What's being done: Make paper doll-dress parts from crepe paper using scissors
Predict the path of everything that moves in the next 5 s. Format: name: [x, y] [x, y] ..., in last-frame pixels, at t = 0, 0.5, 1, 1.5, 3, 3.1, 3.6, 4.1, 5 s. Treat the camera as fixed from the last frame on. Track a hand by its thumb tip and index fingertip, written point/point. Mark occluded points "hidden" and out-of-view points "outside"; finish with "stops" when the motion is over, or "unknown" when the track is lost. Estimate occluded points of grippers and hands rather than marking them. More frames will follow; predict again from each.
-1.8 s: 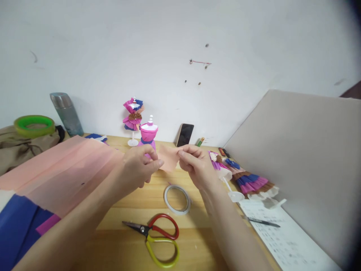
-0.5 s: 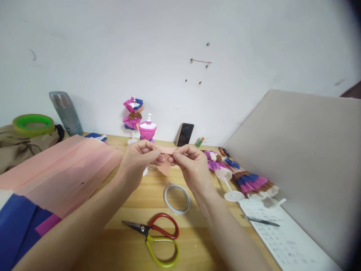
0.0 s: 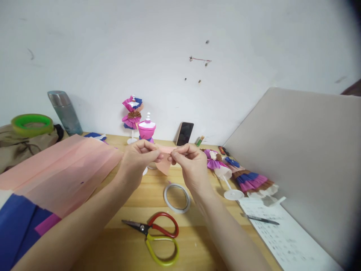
left hand: [164, 152]/[156, 152] [164, 152]/[156, 152] [161, 150]/[160, 144] [164, 150]/[158, 150] stops
right hand: [171, 153]/[177, 156] [170, 153]/[177, 155] [170, 151]/[171, 145] [170, 151]/[172, 150] [171, 152]/[172, 152] [172, 152]/[174, 152] [172, 152]/[175, 150] [173, 151]/[170, 150] [174, 152]/[175, 151]

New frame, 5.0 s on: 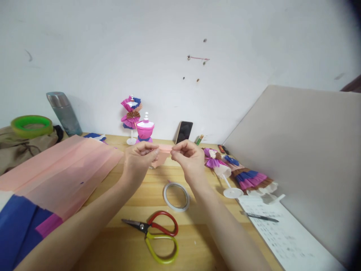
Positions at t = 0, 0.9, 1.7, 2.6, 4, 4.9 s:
right hand: [172, 152]/[174, 150] [171, 152]/[172, 151] [172, 151]/[168, 147] [172, 152]/[175, 153] [171, 152]/[172, 153] [173, 150]/[166, 149]

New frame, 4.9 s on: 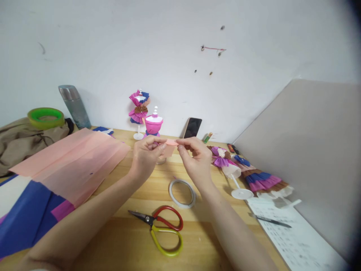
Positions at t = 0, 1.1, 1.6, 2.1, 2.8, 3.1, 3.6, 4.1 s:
right hand: [182, 146]/[175, 144] [180, 145]/[178, 141] [182, 145]/[178, 146] [182, 149]/[182, 148] [183, 148]/[180, 146] [182, 148]/[176, 143] [183, 148]/[177, 148] [181, 148]/[180, 149]

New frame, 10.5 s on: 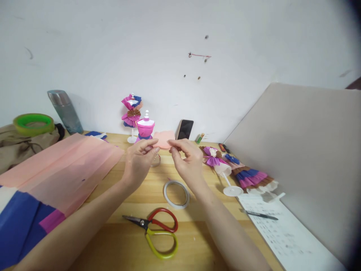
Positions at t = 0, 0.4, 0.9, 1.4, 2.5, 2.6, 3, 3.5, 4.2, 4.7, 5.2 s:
right hand: [175, 147]/[167, 145] [175, 147]/[168, 149] [173, 148]/[169, 147] [176, 147]/[170, 143] [173, 148]/[170, 148] [173, 149]/[170, 148] [174, 147]/[168, 145] [173, 147]/[170, 147] [174, 149]/[173, 151] [174, 149]/[173, 150] [174, 146]/[167, 146]

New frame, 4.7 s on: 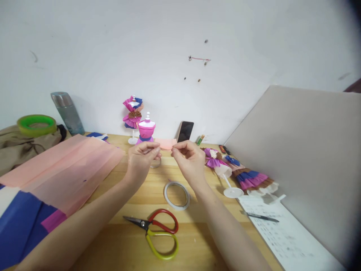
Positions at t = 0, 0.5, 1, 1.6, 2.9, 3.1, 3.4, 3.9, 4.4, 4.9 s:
small peach crepe paper strip: [166, 144] [164, 146] [166, 147] [164, 147] [167, 157] [167, 156] [168, 157] [167, 159] [168, 160] [168, 165]
left hand: [162, 148]/[160, 146] [159, 147]/[159, 146] [162, 149]/[159, 147] [158, 148]/[159, 147] [166, 156]/[162, 163] [166, 156]/[162, 163] [169, 158]/[166, 164] [169, 158]/[166, 165] [172, 162]/[167, 168] [172, 170]/[165, 172]
right hand: [175, 150]/[174, 151] [174, 147]/[168, 147] [173, 149]/[172, 149] [174, 147]/[168, 146] [171, 154]/[169, 159] [170, 154]/[168, 158] [165, 158]/[165, 156] [167, 157]/[168, 158] [166, 156]/[171, 161] [167, 163]/[172, 166]

